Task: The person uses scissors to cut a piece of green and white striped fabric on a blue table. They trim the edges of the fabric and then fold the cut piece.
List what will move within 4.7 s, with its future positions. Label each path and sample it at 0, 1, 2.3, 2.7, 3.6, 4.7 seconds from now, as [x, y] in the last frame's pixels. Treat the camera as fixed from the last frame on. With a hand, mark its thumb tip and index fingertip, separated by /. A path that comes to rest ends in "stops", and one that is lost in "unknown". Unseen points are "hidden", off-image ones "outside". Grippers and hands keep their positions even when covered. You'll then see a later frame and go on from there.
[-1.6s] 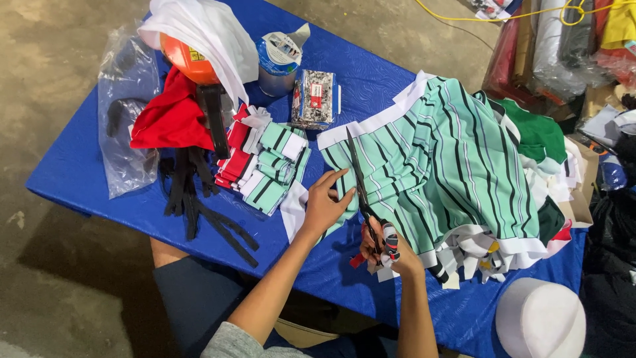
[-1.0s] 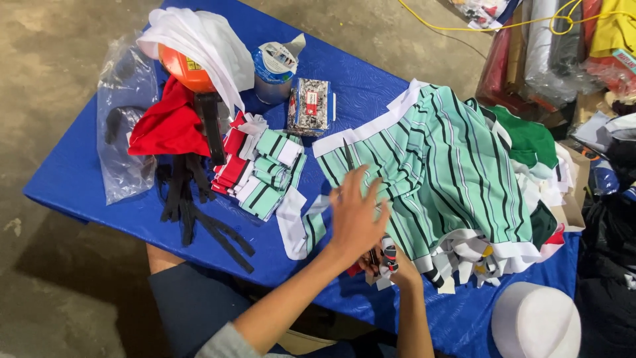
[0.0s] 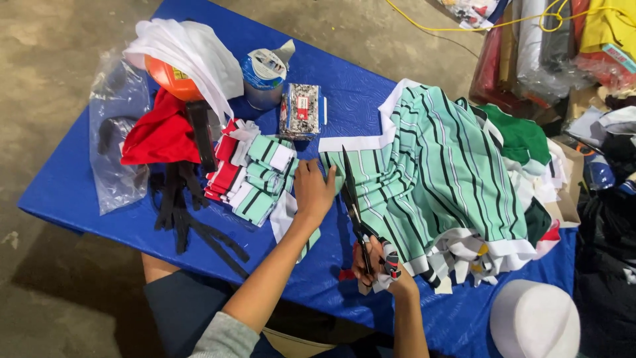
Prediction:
large tailor scissors: [356, 219] [355, 212] [353, 210] stops
left hand: [334, 167]/[317, 159] [331, 170]/[332, 154] [332, 174]/[323, 146] stops
right hand: [372, 236]/[362, 267] [366, 232]/[359, 254] [359, 240]/[351, 246] [356, 243]/[348, 245] [353, 246]/[345, 238] [359, 234]/[348, 224]

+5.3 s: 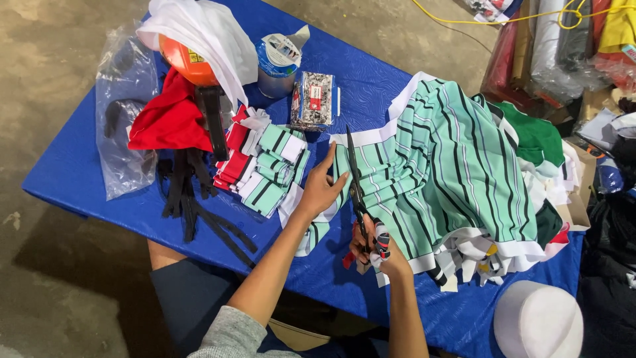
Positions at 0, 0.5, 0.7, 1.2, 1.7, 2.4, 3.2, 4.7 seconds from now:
large tailor scissors: [359, 201] [357, 198] [359, 197] [358, 195] [358, 195] [356, 190] [355, 184] [353, 172]
right hand: [364, 222]/[358, 216] [364, 210]/[362, 219] [364, 216]/[360, 209] [364, 213]/[360, 209] [362, 210]/[357, 209] [363, 203]/[358, 207] [366, 197]/[360, 207] [364, 188]/[363, 195]

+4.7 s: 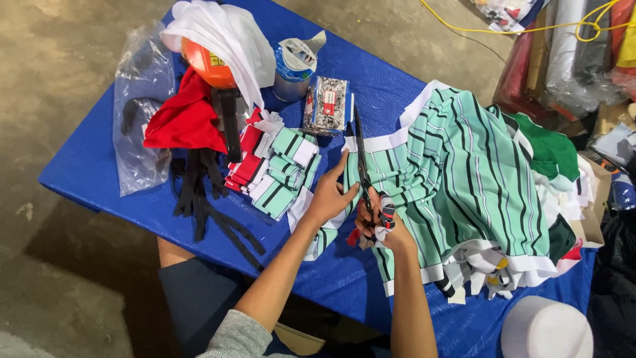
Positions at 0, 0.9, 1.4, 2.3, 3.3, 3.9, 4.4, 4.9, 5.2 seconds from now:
large tailor scissors: [364, 177] [363, 169] [397, 182] [513, 215] stops
narrow green and white fabric strip: hidden hidden [326, 215] [350, 221] [361, 230] [339, 245] [349, 269] [381, 194] [342, 205]
left hand: [352, 185]/[345, 154] [353, 186]/[347, 153] [335, 169]/[341, 157] [351, 226]/[352, 206] [369, 239]/[360, 201] [346, 253]/[339, 267] [355, 277]/[356, 281] [349, 262]/[360, 265] [341, 227]/[353, 232]
right hand: [374, 194]/[372, 200] [378, 186]/[371, 188] [381, 208]/[382, 231] [371, 216]/[370, 216] [402, 209]/[400, 205] [360, 249]/[357, 239] [396, 239]/[391, 231] [473, 68]/[472, 71] [391, 112]/[404, 98]

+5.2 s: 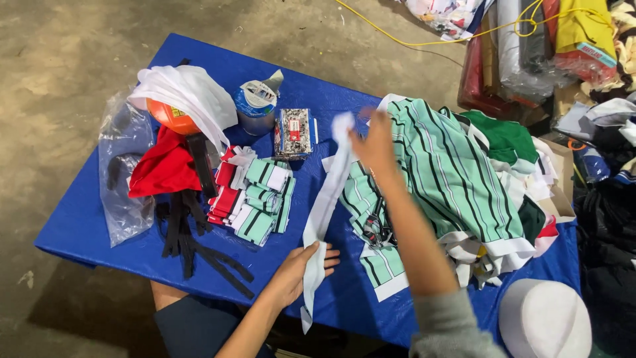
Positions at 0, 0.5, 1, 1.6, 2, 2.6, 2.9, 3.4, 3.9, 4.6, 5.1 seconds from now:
narrow green and white fabric strip: [318, 221] [319, 227] [320, 208] [332, 202] [333, 201] [335, 190] [333, 190] stops
left hand: [319, 242]/[333, 245] [322, 253]/[334, 256] [340, 241]/[334, 210] [330, 273]/[332, 243] [351, 280]/[339, 241] [329, 243]/[330, 242] [326, 243]/[326, 250] [331, 269]/[336, 230] [322, 238]/[325, 225] [315, 260]/[320, 254] [319, 256]/[320, 254]
right hand: [350, 129]/[359, 116] [333, 188]/[335, 174] [323, 157]/[337, 135] [328, 218]/[330, 195] [324, 196]/[333, 166] [330, 262]/[331, 253] [329, 257]/[331, 255] [340, 246]/[340, 252] [332, 250]/[333, 243] [325, 264]/[327, 258] [328, 264]/[328, 258]

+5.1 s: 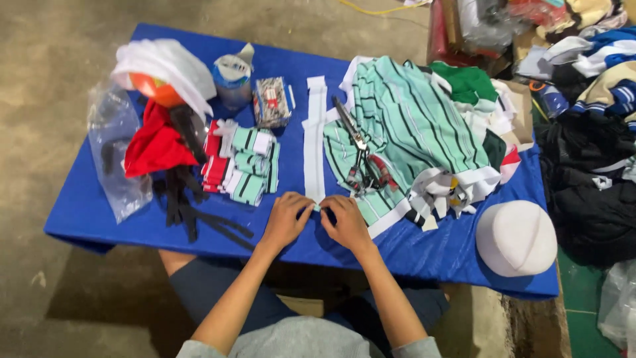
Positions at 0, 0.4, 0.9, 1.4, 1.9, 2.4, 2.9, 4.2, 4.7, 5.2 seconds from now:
narrow green and white fabric strip: [314, 148] [317, 151] [317, 154] [315, 158] [314, 156] [315, 157] stops
left hand: [312, 209]/[313, 208] [314, 210]/[316, 210] [313, 208]/[315, 208] [310, 204]/[309, 208] [313, 212]/[310, 208] [314, 222]/[311, 220] [311, 221]/[314, 218] [311, 217]/[308, 207] [320, 216]/[312, 209] [320, 214]/[317, 210]
right hand: [322, 216]/[321, 211] [322, 214]/[322, 212] [326, 213]/[326, 211] [325, 209]/[325, 208] [328, 205]/[330, 204] [329, 219]/[331, 217] [322, 223]/[327, 221] [325, 211]/[329, 214] [328, 212]/[331, 214] [327, 219]/[330, 215]

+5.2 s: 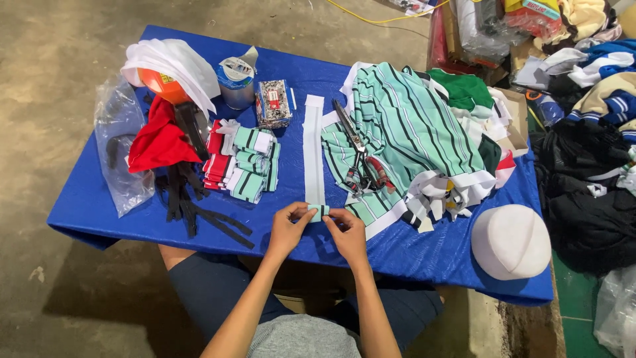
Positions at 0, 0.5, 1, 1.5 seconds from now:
left hand: [316, 211]/[314, 207] [314, 211]/[312, 208] [311, 206]/[305, 200] [310, 229]/[311, 218]

